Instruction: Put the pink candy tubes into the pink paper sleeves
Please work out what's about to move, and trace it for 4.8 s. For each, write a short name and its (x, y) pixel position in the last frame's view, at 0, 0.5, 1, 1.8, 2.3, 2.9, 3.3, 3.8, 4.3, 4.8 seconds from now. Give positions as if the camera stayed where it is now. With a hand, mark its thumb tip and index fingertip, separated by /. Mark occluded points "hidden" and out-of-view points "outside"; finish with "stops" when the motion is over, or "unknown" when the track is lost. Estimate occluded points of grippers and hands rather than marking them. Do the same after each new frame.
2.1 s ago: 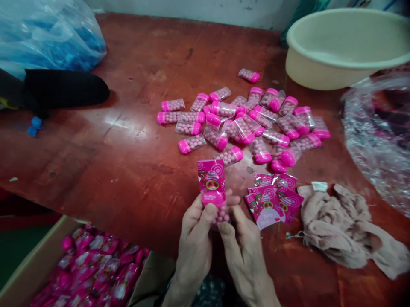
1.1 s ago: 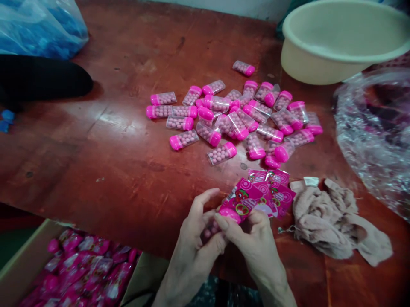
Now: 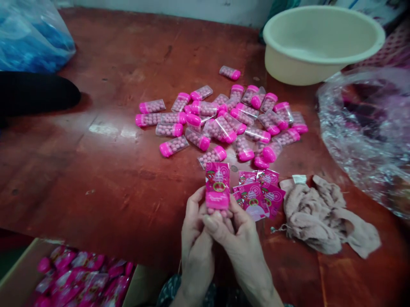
pink candy tube: (218, 211) (207, 222) (214, 232) (230, 212) (233, 211) (228, 205) (229, 211) (228, 209) (223, 215) (226, 238)
pink printed sleeve: (217, 183) (194, 187) (192, 202) (188, 207) (199, 205) (204, 216) (181, 211) (163, 208) (174, 211) (194, 224)
left hand: (216, 210)/(210, 191) (194, 209)/(203, 203) (206, 217)/(212, 213) (194, 211)/(210, 206) (209, 211)/(221, 215) (202, 220)/(206, 220) (170, 209)/(177, 205) (154, 202)/(161, 198) (163, 202)/(172, 197) (188, 210)/(198, 204)
right hand: (207, 217)/(209, 202) (210, 231)/(201, 227) (221, 240)/(209, 244) (202, 216)/(205, 215) (221, 213)/(217, 201) (225, 207)/(218, 215) (231, 204)/(224, 201) (217, 222)/(219, 225) (220, 226)/(222, 207) (225, 252)/(219, 226)

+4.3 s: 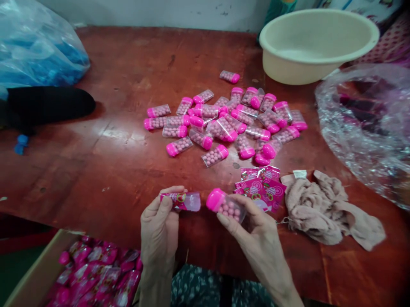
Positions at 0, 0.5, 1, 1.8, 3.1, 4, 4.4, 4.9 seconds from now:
pink candy tube: (225, 206) (229, 226) (228, 217) (225, 211) (225, 211) (225, 212) (220, 207) (219, 207)
pink printed sleeve: (181, 202) (199, 214) (199, 208) (196, 207) (202, 191) (201, 194) (203, 187) (205, 185)
left hand: (171, 194)/(179, 190) (193, 202)/(202, 196) (194, 200)/(206, 192) (203, 210)/(209, 202) (213, 204)/(215, 197) (214, 201)/(218, 204) (208, 199)/(215, 200) (205, 201)/(214, 198)
right hand: (223, 215)/(225, 200) (228, 238)/(222, 216) (226, 223)/(223, 210) (223, 213)/(222, 207) (224, 215)/(223, 203) (223, 216)/(223, 204) (224, 209)/(224, 197) (221, 209)/(222, 195)

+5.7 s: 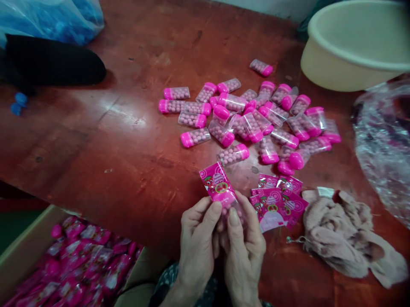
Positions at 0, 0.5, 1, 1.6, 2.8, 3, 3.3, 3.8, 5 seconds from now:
pink candy tube: (229, 209) (229, 204) (226, 208) (231, 207) (227, 212) (221, 209) (223, 214) hidden (215, 235)
pink printed sleeve: (217, 184) (218, 181) (216, 183) (221, 181) (211, 186) (199, 186) (204, 189) (197, 190) (204, 198)
left hand: (220, 203)/(226, 211) (218, 206)/(223, 199) (211, 204)/(219, 207) (218, 207)/(229, 201) (213, 195)/(219, 192) (217, 193)/(222, 192) (223, 199)/(227, 199) (217, 196)/(223, 195) (202, 222)/(218, 209)
right hand: (233, 214)/(235, 195) (236, 204)/(235, 192) (232, 209)/(230, 196) (238, 203)/(229, 194) (221, 217)/(218, 219) (215, 212)/(211, 205) (216, 218)/(214, 204) unknown

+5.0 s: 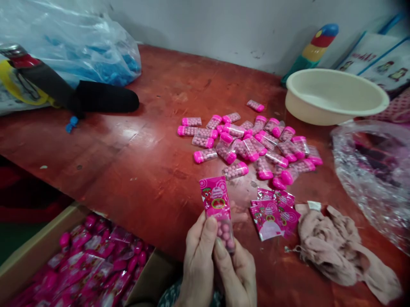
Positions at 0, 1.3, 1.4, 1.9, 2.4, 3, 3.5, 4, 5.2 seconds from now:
pink candy tube: (223, 230) (214, 218) (215, 219) (222, 221) (228, 217) (226, 214) (235, 222) hidden hidden
pink printed sleeve: (215, 199) (208, 189) (209, 188) (218, 191) (223, 195) (221, 198) (230, 208) (227, 218) hidden
left hand: (215, 215)/(225, 209) (216, 193)/(223, 200) (219, 192)/(226, 204) (225, 210)/(232, 212) (221, 207)/(230, 208) (222, 208)/(229, 202) (235, 218)/(243, 215) (223, 227)/(230, 218) unknown
right hand: (216, 245)/(209, 239) (211, 227)/(209, 216) (211, 225)/(205, 214) (216, 228)/(210, 220) (222, 228)/(215, 220) (221, 220)/(216, 232) (228, 231)/(225, 254) unknown

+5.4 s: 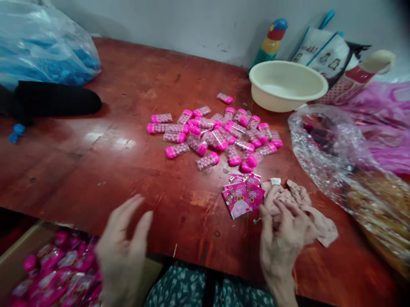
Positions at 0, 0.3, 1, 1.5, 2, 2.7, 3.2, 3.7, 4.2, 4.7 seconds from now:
pink printed sleeve: (237, 200) (235, 198) (226, 208) (220, 201) (210, 208) (208, 202) (196, 207) (198, 206) (193, 203) (164, 200)
right hand: (265, 206)/(271, 199) (243, 199)/(247, 202) (233, 207)/(238, 194) (219, 205)/(219, 211) (216, 201)/(220, 222) (223, 197)/(222, 214) (224, 201)/(218, 194) (205, 206)/(212, 200) (203, 204)/(204, 209) (194, 172)/(193, 171)

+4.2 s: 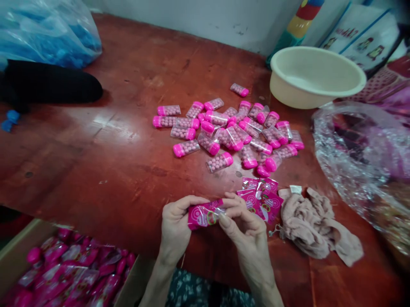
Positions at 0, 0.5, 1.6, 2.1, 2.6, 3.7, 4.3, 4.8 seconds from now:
pink printed sleeve: (206, 214) (173, 209) (178, 211) (193, 218) (198, 216) (196, 213) (194, 213) (197, 218)
pink candy tube: (220, 162) (223, 164) (211, 204) (223, 214) (224, 210) (220, 205) (221, 206) (223, 212)
left hand: (204, 211)/(208, 205) (173, 205)/(173, 198) (177, 209)/(179, 201) (194, 213)/(196, 204) (198, 213)/(201, 200) (198, 206)/(198, 199) (195, 209)/(197, 197) (198, 214)/(206, 207)
right hand: (219, 217)/(219, 223) (205, 175)/(204, 174) (211, 219)/(210, 199) (227, 216)/(220, 203) (231, 203)/(223, 196) (229, 195)/(220, 191) (230, 197)/(225, 192) (230, 202)/(221, 200)

